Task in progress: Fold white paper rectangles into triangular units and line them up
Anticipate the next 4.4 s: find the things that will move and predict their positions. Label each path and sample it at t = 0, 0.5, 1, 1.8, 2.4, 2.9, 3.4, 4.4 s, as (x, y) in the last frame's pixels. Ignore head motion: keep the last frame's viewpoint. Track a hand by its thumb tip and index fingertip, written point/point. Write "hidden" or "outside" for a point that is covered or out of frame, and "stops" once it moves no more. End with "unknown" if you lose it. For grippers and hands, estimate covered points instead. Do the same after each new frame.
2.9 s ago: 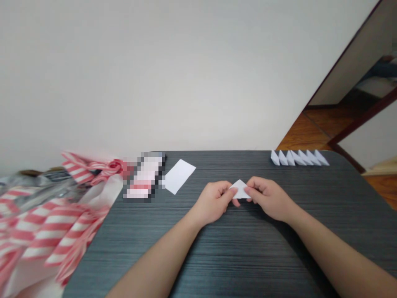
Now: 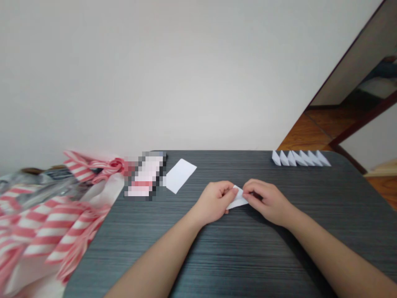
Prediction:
folded white paper triangle: (238, 198) (239, 195) (239, 194) (242, 192) (242, 191) (244, 191) (241, 189) (242, 186)
right hand: (244, 197)/(244, 200) (244, 193)/(243, 192) (242, 195)/(247, 205) (243, 195)/(249, 205) (245, 193)/(250, 203) (245, 196)/(248, 204) (245, 193)/(248, 203) (249, 186)/(253, 199)

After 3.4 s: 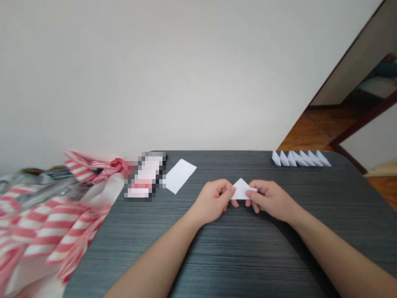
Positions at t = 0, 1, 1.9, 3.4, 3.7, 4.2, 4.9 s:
folded white paper triangle: (241, 190) (242, 186) (245, 196) (243, 198) (238, 191) (238, 190) (240, 188)
right hand: (245, 193)/(248, 204) (250, 186)/(254, 199) (253, 186)/(244, 179) (245, 194)/(242, 189) (246, 204)/(242, 191) (247, 196)/(244, 200) (246, 193)/(243, 184)

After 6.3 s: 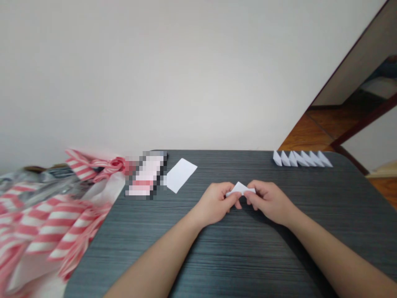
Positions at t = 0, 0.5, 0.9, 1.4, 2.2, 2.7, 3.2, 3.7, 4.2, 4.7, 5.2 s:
left hand: (240, 194)/(240, 205) (242, 193)/(241, 204) (240, 192)/(238, 207) (240, 194)/(239, 207) (238, 190)/(236, 200) (241, 195)/(240, 205) (240, 191)/(237, 203) (239, 190)/(239, 199) (240, 192)/(242, 198) (239, 191)/(241, 193) (238, 191)/(238, 193)

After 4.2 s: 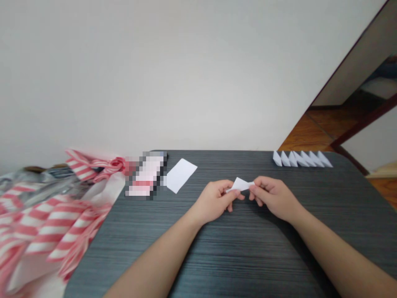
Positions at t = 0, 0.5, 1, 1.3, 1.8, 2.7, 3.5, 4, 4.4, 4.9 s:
right hand: (249, 188)/(252, 198) (249, 189)/(251, 199) (249, 188)/(249, 199) (249, 189)/(250, 199) (250, 187)/(253, 197) (248, 194)/(239, 193) (245, 193)/(244, 194) stops

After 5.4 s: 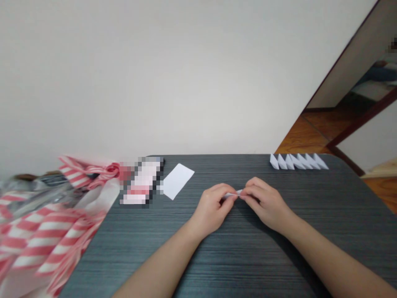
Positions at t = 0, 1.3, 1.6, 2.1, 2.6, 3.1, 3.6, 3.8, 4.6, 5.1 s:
left hand: (235, 196)/(239, 199) (235, 195)/(237, 199) (236, 196)/(238, 200) (236, 197)/(236, 194) (237, 197)/(237, 197) (238, 198)/(240, 205) (239, 198)/(240, 209) stops
right hand: (244, 197)/(240, 199) (242, 198)/(241, 198) (242, 197)/(241, 200) (243, 197)/(244, 201) (242, 198)/(242, 201) (242, 199)/(242, 204) (242, 198)/(239, 200) (242, 199)/(237, 200) (244, 202)/(236, 209) (244, 195)/(243, 205)

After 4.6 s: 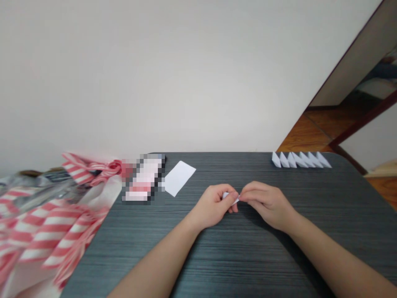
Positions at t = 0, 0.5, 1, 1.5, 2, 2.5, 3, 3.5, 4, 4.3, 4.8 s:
folded white paper triangle: (230, 196) (232, 197) (233, 197) (233, 196) (232, 196) (231, 196) (236, 189) stops
right hand: (245, 199)/(238, 205) (246, 192)/(245, 202) (244, 196)/(245, 204) (244, 195)/(245, 203) (244, 196)/(245, 205) (243, 196)/(245, 205) (249, 190)/(252, 200) (247, 193)/(249, 201) stops

